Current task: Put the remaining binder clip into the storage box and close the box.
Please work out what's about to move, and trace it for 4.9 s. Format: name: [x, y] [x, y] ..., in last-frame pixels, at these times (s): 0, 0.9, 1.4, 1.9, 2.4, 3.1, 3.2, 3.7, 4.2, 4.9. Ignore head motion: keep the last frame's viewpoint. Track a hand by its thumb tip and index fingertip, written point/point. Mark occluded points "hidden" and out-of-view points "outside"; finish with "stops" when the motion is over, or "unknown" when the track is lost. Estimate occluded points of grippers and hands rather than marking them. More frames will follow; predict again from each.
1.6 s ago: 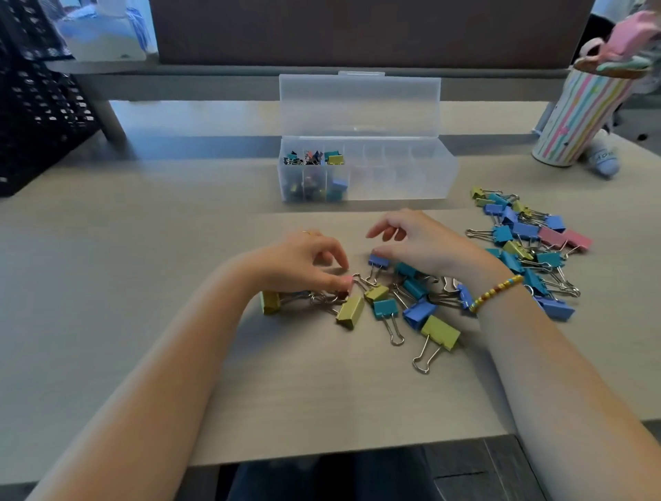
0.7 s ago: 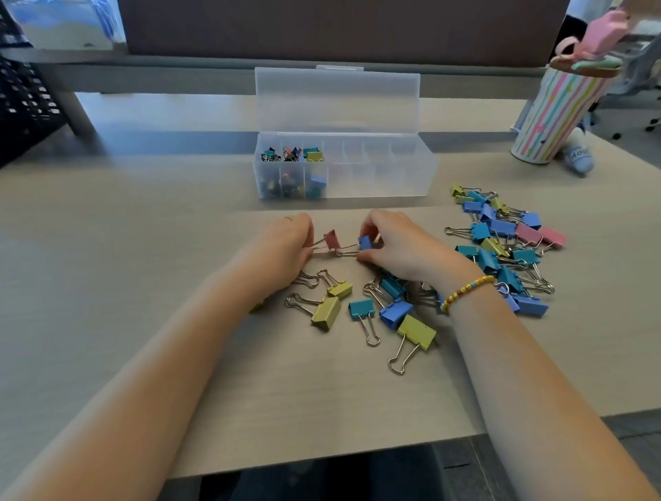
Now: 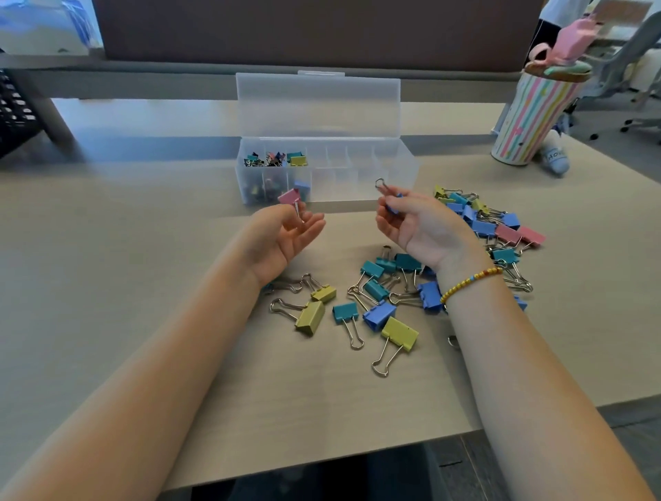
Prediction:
small pink binder clip: [289, 196] [314, 254] [302, 206] [291, 164] [282, 127] [281, 129] [280, 129] [279, 130] hidden hidden
small blue binder clip: [395, 204] [371, 245] [350, 216] [362, 127] [337, 140] [327, 124] [329, 127] [330, 138] [313, 169] [314, 167]
small yellow binder clip: [324, 294] [338, 267] [300, 193] [276, 100] [290, 95] [285, 100] stops
small teal binder clip: [372, 270] [347, 249] [332, 236] [331, 138] [322, 171] hidden hidden hidden [323, 195] [323, 195]
left hand: [305, 222]/[307, 206] [325, 266]/[321, 258] [304, 201]/[299, 211] [280, 116]/[278, 124] [293, 119]/[291, 129] [291, 123]/[290, 132] stops
right hand: [384, 198]/[380, 186] [352, 251]/[349, 246] [334, 216]/[333, 213] [348, 125]/[345, 128] [326, 147]/[323, 152] [312, 123]/[319, 137] [308, 123]/[317, 144] [318, 125]/[319, 140] [326, 143]/[321, 147] [311, 160]/[325, 162]

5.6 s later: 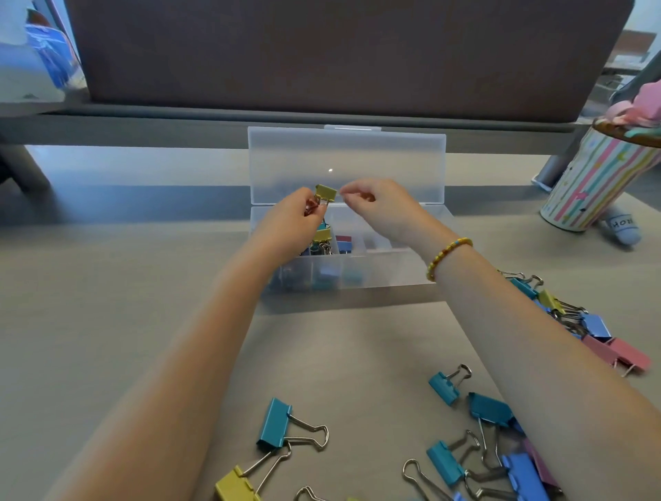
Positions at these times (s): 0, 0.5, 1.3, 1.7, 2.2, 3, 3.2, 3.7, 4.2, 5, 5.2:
small pink binder clip: [310, 206] hidden hidden [336, 202] [353, 227] hidden hidden hidden hidden hidden hidden
small yellow binder clip: [325, 193] [351, 219] [346, 248] hidden hidden hidden hidden hidden hidden hidden hidden
small teal binder clip: outside outside outside outside outside outside outside [383, 407] [362, 382] [379, 369] [374, 362]
small teal binder clip: [446, 463] [446, 463] [446, 463] [446, 463] [446, 463] [446, 463] [446, 463] [446, 463] [429, 447] [406, 378] [402, 347]
large yellow binder clip: outside outside outside outside outside outside outside [345, 467] [351, 470] [355, 444] [355, 444]
left hand: [325, 200]/[321, 208] [307, 196]/[310, 205] [321, 196]/[315, 206] [339, 198]/[329, 187] [325, 197]/[324, 201] [401, 302]/[393, 297] [428, 414]/[402, 346] [390, 414]/[367, 349] [397, 409]/[339, 378] [359, 361]/[344, 348] [350, 357]/[345, 339]
right hand: [347, 192]/[337, 194] [346, 219]/[353, 224] [346, 241]/[337, 229] [335, 200]/[333, 213] [342, 223]/[350, 229] [430, 277]/[428, 253] [430, 351]/[424, 340] [445, 370]/[437, 364] [434, 447]/[424, 418] [421, 378]/[422, 377] [419, 347]/[422, 350]

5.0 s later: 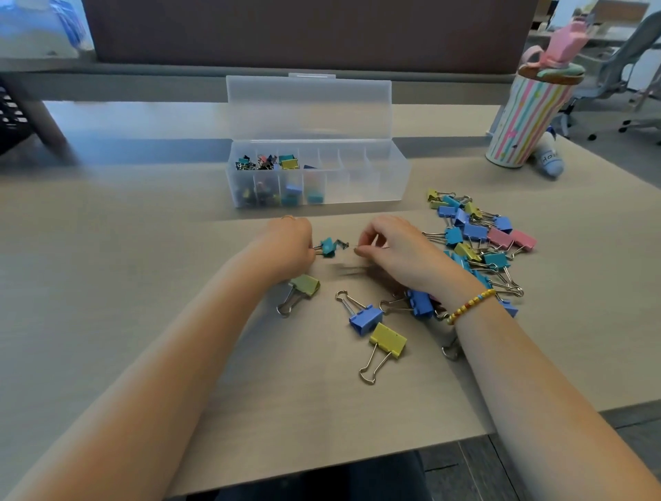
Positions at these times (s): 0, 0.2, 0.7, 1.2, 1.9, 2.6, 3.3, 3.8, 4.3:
small teal binder clip: [327, 247] [323, 240] [322, 188] [296, 132] [300, 143] [334, 125] [317, 158] hidden hidden
small teal binder clip: [343, 245] [337, 219] [332, 152] [317, 170] [318, 191] hidden hidden hidden hidden
left hand: [314, 244]/[304, 239] [306, 240]/[304, 231] [310, 191]/[307, 203] [278, 121]/[285, 126] [283, 134]/[288, 134] [293, 154]/[315, 169] [281, 140]/[303, 145] [279, 141]/[301, 141] [365, 178]/[364, 177]
right hand: [353, 243]/[354, 243] [349, 218]/[351, 219] [351, 135]/[342, 137] [310, 141]/[311, 153] [305, 144]/[311, 150] [331, 125]/[333, 125] [311, 161]/[314, 157] [319, 162]/[313, 166] [384, 165]/[372, 170]

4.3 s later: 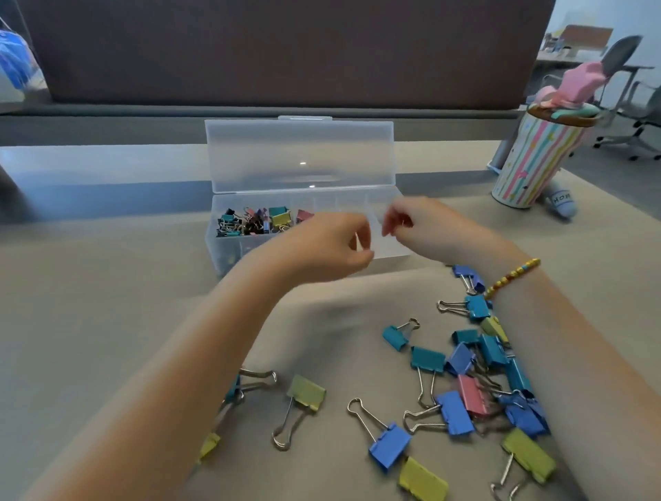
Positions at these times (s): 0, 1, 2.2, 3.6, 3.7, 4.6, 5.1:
teal-blue binder clip: [396, 338] [432, 293] [322, 298] stops
small teal binder clip: [477, 307] [370, 269] [329, 190] hidden hidden hidden hidden
small teal binder clip: hidden hidden hidden hidden hidden [433, 310] [416, 276]
small blue binder clip: hidden hidden hidden [477, 278] [477, 278] [477, 278] [459, 275]
left hand: [375, 247]/[372, 242] [382, 271]/[379, 269] [290, 187]/[292, 188] [459, 334]/[487, 325] [452, 331]/[477, 327] [465, 321]/[431, 295] [404, 271]/[426, 252]
right hand: [393, 225]/[381, 232] [412, 266]/[409, 260] [344, 172]/[339, 175] [483, 302]/[467, 303] [492, 296]/[477, 297] [508, 296]/[479, 272] [479, 263]/[452, 260]

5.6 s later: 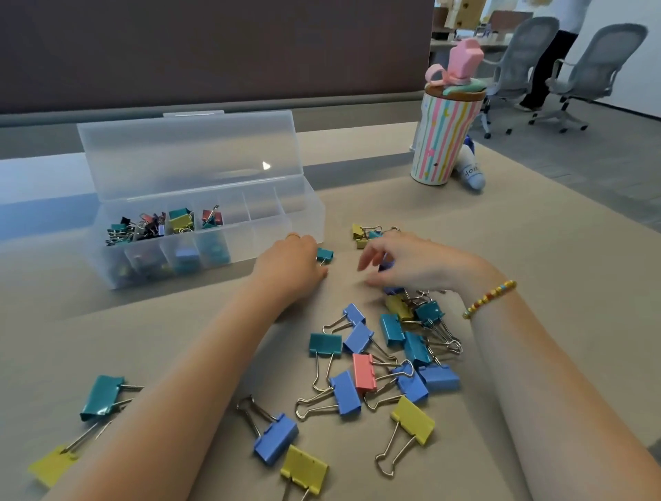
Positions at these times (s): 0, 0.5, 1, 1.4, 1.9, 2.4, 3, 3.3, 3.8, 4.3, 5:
small teal binder clip: [324, 255] [315, 262] [264, 215] [166, 183] [174, 186] [181, 186] [208, 171] [211, 208] [216, 216] stops
small blue binder clip: [353, 314] [343, 308] [301, 318] [217, 208] [202, 209] [210, 226] [210, 228] [210, 228] hidden hidden hidden
small yellow binder clip: [362, 243] [362, 243] [362, 243] [362, 243] [362, 243] [362, 243] [362, 243] [362, 243] [362, 243] [362, 243] [345, 252]
left hand: [327, 260]/[308, 250] [300, 266]/[293, 262] [251, 210]/[248, 216] [144, 179]/[143, 181] [154, 181]/[155, 184] [159, 181]/[161, 184] [167, 175]/[173, 178] [168, 191]/[185, 193] [281, 191]/[293, 190] [349, 222]/[362, 211] [350, 257]/[343, 248]
right hand: [358, 281]/[355, 271] [329, 320]/[327, 303] [270, 310]/[278, 310] [218, 192]/[224, 194] [205, 196]/[206, 198] [197, 213]/[212, 211] [200, 168]/[205, 171] [204, 205]/[207, 195] [350, 201]/[337, 202] [416, 229]/[391, 221] [436, 216]/[411, 212]

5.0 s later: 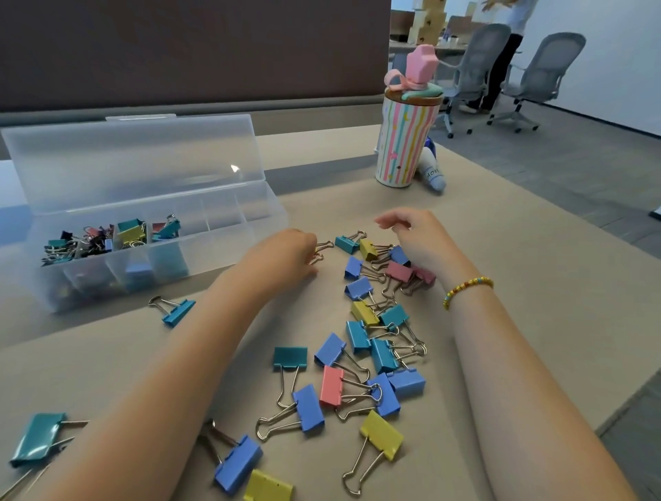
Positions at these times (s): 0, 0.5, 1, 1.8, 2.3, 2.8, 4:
small yellow binder clip: [311, 259] [288, 267] [289, 277] [222, 222] [135, 213] [129, 223] [124, 217]
small yellow binder clip: [315, 243] [309, 248] [316, 260] [275, 201] [168, 211] [162, 220] [147, 215]
left hand: [316, 264]/[308, 255] [284, 262]/[289, 254] [283, 278]/[282, 270] [234, 198]/[235, 197] [121, 185]/[120, 187] [115, 193]/[116, 198] [124, 189]/[126, 188]
right hand: [399, 220]/[375, 216] [322, 241]/[309, 230] [328, 255]/[329, 251] [291, 187]/[285, 190] [175, 189]/[174, 194] [161, 190]/[163, 200] [137, 201]/[143, 204]

